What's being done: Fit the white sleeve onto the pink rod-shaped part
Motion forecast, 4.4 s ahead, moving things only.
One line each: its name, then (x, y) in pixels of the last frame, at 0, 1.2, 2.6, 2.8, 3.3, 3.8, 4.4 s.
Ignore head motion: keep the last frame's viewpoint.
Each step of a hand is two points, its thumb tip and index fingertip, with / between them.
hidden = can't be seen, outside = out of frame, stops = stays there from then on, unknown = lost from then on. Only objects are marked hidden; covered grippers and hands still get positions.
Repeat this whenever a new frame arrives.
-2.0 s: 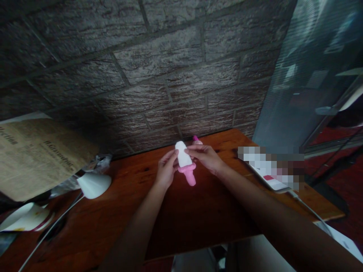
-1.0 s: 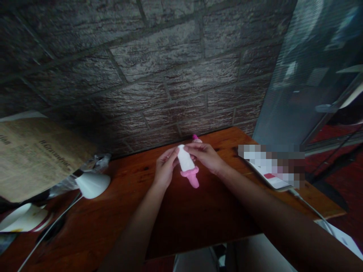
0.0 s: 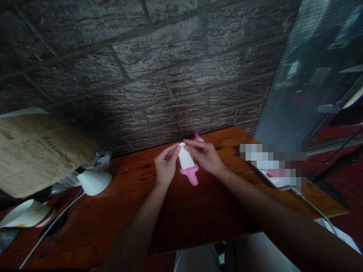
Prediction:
white popsicle toy with pink handle: (188, 164) (185, 156) (176, 145) (177, 144) (169, 140) (167, 140) (164, 139)
left hand: (180, 148)/(178, 143) (186, 153)/(186, 152) (178, 148)/(176, 147) (178, 148)/(176, 145) (176, 148)/(176, 147) (173, 149)/(173, 149) (173, 149)/(171, 144)
right hand: (185, 148)/(181, 142) (186, 153)/(184, 153) (184, 155)/(184, 149) (182, 159)/(182, 158) (193, 143)/(195, 146) (203, 140)/(203, 133) (199, 138)/(196, 138)

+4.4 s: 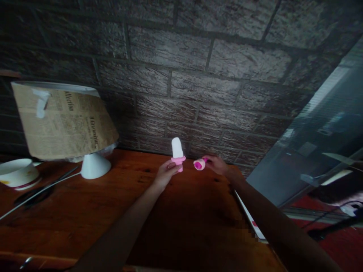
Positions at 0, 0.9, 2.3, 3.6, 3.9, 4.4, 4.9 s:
white popsicle toy with pink handle: (178, 154) (187, 161) (185, 160) (188, 164) (190, 166) (189, 165) (186, 162)
magenta stick toy with pale pink sleeve: (201, 163) (205, 162) (207, 165) (207, 170) stops
left hand: (183, 166)/(181, 160) (190, 174)/(189, 168) (189, 171)/(187, 166) (191, 173)/(190, 168) (193, 174)/(191, 169) (192, 174)/(192, 170) (191, 172)/(188, 166)
right hand: (203, 163)/(200, 163) (197, 172)/(199, 170) (198, 172)/(199, 173) (205, 168)/(204, 168) (198, 173)/(194, 168) (197, 174)/(194, 170) (189, 180)/(189, 174)

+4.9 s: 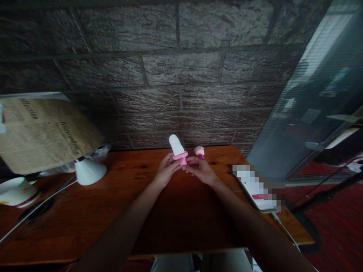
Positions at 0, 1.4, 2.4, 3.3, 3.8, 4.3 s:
white popsicle toy with pink handle: (178, 151) (177, 154) (182, 159) (180, 162) (181, 168) (181, 168)
magenta stick toy with pale pink sleeve: (200, 153) (200, 153) (201, 154) (200, 154) (200, 152) (188, 150)
left hand: (183, 160)/(181, 155) (181, 157)/(180, 154) (183, 157)/(183, 158) (184, 175)/(182, 161) (198, 143)/(192, 141) (183, 142)/(184, 143)
right hand: (182, 168)/(183, 162) (185, 163)/(184, 156) (203, 150)/(202, 152) (198, 158)/(201, 155) (200, 159)/(203, 153) (193, 156)/(192, 155)

